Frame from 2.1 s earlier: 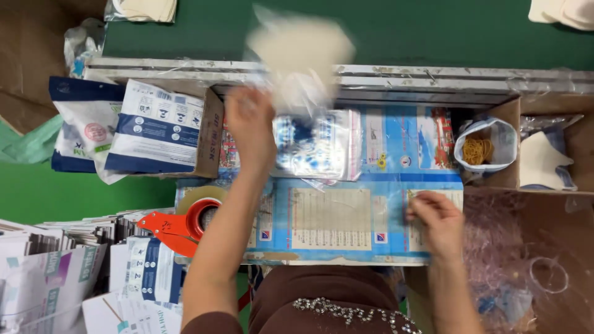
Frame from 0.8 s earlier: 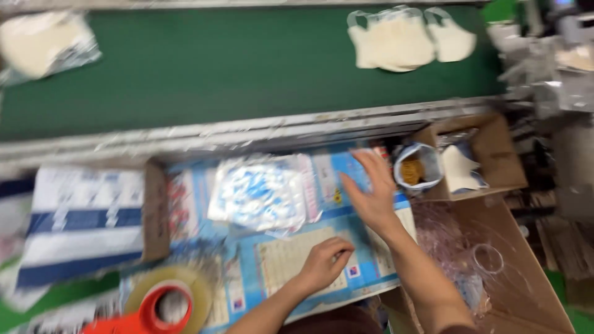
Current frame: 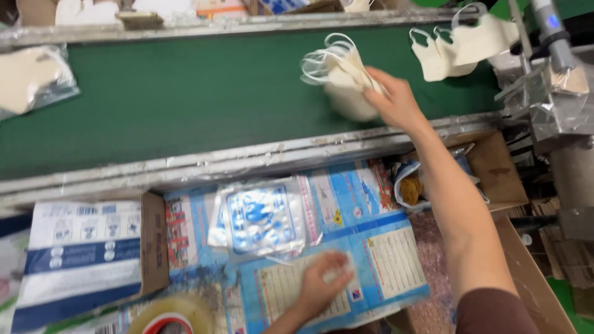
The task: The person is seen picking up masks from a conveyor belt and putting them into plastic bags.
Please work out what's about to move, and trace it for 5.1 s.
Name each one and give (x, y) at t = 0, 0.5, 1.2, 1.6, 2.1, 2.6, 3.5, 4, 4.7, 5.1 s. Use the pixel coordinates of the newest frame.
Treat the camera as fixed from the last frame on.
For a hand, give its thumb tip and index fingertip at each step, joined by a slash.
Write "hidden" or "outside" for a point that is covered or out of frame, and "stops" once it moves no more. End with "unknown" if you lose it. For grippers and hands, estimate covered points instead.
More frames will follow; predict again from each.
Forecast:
stack of cream masks: (350, 83) (329, 265) (332, 308) (334, 300) (356, 325) (332, 305) (322, 210) (336, 244) (342, 282) (337, 303)
clear plastic bag: (265, 219) (265, 219) (265, 219) (265, 219) (265, 219) (265, 219) (260, 221) (306, 277) (327, 299) (333, 296)
left hand: (349, 275)/(346, 261) (326, 287)/(306, 246) (326, 308)/(324, 276) (332, 313)/(332, 295) (336, 324)/(347, 307) (320, 300)/(321, 288) (279, 210)/(277, 207) (315, 276)/(316, 265) (345, 320)/(333, 276) (344, 298)/(334, 289)
right hand: (366, 93)/(362, 72) (338, 294)/(335, 244) (334, 301)/(330, 268) (331, 301)/(330, 276) (333, 308)/(327, 267) (325, 297)/(320, 261) (313, 224)/(312, 211) (324, 259)/(317, 244) (338, 303)/(325, 277) (346, 287)/(345, 278)

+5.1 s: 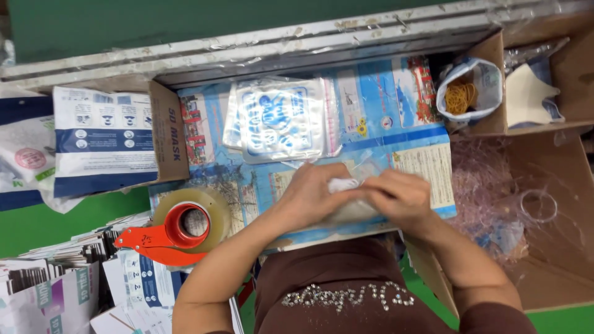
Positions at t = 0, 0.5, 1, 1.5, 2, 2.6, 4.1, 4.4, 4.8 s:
stack of cream masks: (353, 199) (363, 209) (361, 226) (363, 206) (376, 239) (375, 214) outside stops
clear plastic bag: (353, 197) (361, 200) (361, 217) (364, 200) (378, 234) (377, 213) outside stops
left hand: (363, 199)/(354, 191) (342, 193)/(332, 187) (359, 202)/(349, 154) (344, 182)/(353, 169) (348, 200)/(360, 186) (335, 202)/(336, 199) (379, 186)/(383, 181) stops
right hand: (368, 190)/(368, 181) (429, 159)/(439, 152) (358, 173)/(357, 152) (519, 202)/(514, 202) (401, 201)/(395, 194) (405, 182)/(412, 172) (389, 151)/(392, 144) (350, 53)/outside outside

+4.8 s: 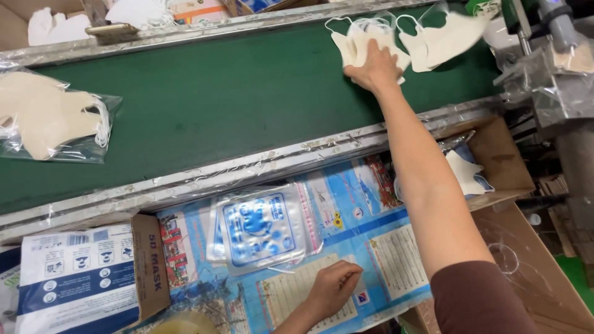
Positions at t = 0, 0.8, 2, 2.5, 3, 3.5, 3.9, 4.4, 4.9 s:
stack of cream masks: (369, 51) (321, 259) (340, 306) (343, 309) (318, 222) (338, 258) (350, 318) (328, 318) (340, 311)
clear plastic bag: (264, 225) (264, 225) (264, 225) (264, 225) (253, 231) (312, 288) (336, 324) (326, 309) (338, 298)
left hand: (357, 275)/(359, 270) (318, 266)/(303, 244) (333, 315)/(334, 288) (316, 295)/(326, 280) (276, 220)/(273, 217) (309, 287)/(311, 276) (348, 329)/(338, 306) (335, 308)/(328, 286) (326, 298)/(319, 283)
right hand: (347, 73)/(374, 39) (352, 292)/(345, 238) (333, 299)/(330, 265) (332, 295)/(319, 261) (310, 237)/(311, 221) (321, 274)/(319, 246) (324, 328)/(316, 304) (339, 290)/(331, 283) (354, 262)/(366, 238)

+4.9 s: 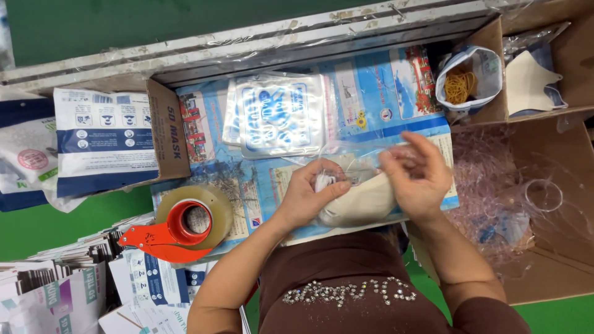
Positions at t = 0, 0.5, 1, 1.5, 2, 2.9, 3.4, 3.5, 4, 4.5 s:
stack of cream masks: (357, 199) (359, 221) (352, 199) (368, 235) (362, 225) outside stops
clear plastic bag: (357, 188) (358, 213) (352, 193) (366, 230) (359, 224) outside stops
left hand: (346, 191)/(342, 177) (351, 192)/(345, 146) (336, 178)/(347, 163) (337, 194)/(352, 178) (323, 216)/(321, 207) (382, 182)/(387, 174) stops
right hand: (384, 161)/(404, 135) (353, 158)/(352, 139) (500, 213)/(496, 209) (393, 199)/(387, 189) (393, 201)/(394, 190) (391, 137)/(395, 130) stops

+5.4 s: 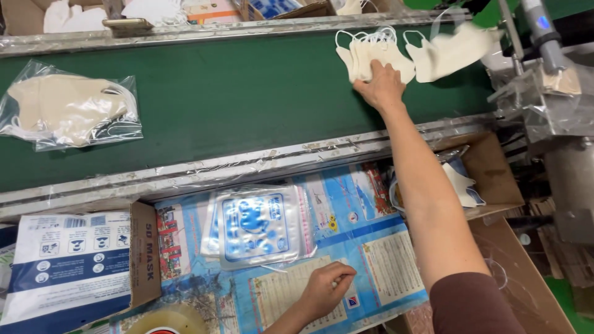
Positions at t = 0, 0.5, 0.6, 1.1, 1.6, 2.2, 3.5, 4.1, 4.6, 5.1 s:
stack of cream masks: (376, 58) (347, 91) (335, 150) (331, 293) (331, 286) (331, 288) (336, 319) (340, 233) (323, 242) (343, 288)
clear plastic bag: (262, 225) (262, 225) (262, 225) (262, 225) (262, 225) (262, 225) (262, 225) (262, 225) (259, 243) (317, 308)
left hand: (350, 277)/(353, 273) (337, 268)/(325, 242) (284, 229)/(273, 208) (329, 310)/(310, 252) (326, 326)/(318, 301) (330, 330)/(327, 302) (333, 333)/(334, 311) (284, 248)/(281, 234) (281, 246)/(279, 240) (317, 312)/(298, 261)
right hand: (355, 88)/(380, 58) (367, 98)/(360, 88) (360, 162)/(353, 157) (331, 293)/(328, 256) (345, 311)/(345, 271) (345, 286)/(339, 276) (331, 312)/(333, 282) (324, 247)/(322, 230) (315, 253)/(313, 238) (331, 313)/(328, 284)

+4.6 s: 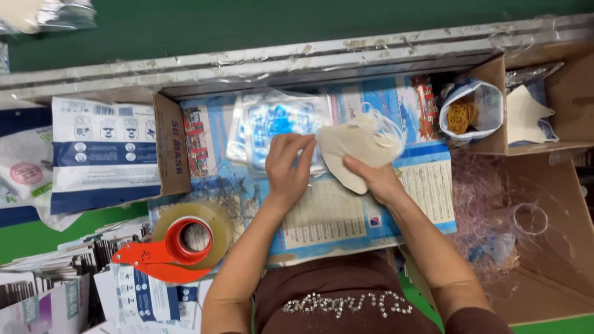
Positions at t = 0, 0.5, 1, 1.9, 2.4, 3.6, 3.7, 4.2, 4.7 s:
stack of cream masks: (358, 148) (372, 193) (360, 208) (363, 223) (358, 253) (379, 250) (374, 256) (368, 247) (349, 167)
clear plastic bag: (290, 137) (341, 207) (351, 219) (367, 210) (357, 240) (380, 244) (374, 251) (368, 245) (346, 168)
left hand: (312, 144)/(311, 137) (341, 208)/(328, 157) (353, 227)/(347, 204) (355, 218)/(354, 206) (356, 231)/(351, 179) (358, 213)/(375, 200) (349, 216)/(364, 201) (337, 238)/(333, 233) (297, 160)/(301, 160)
right hand: (348, 160)/(348, 145) (354, 215)/(356, 189) (342, 234)/(340, 207) (439, 184)/(458, 173) (359, 195)/(360, 176) (409, 224)/(402, 208) (403, 223)/(398, 216) (396, 227)/(399, 220) (434, 169)/(437, 159)

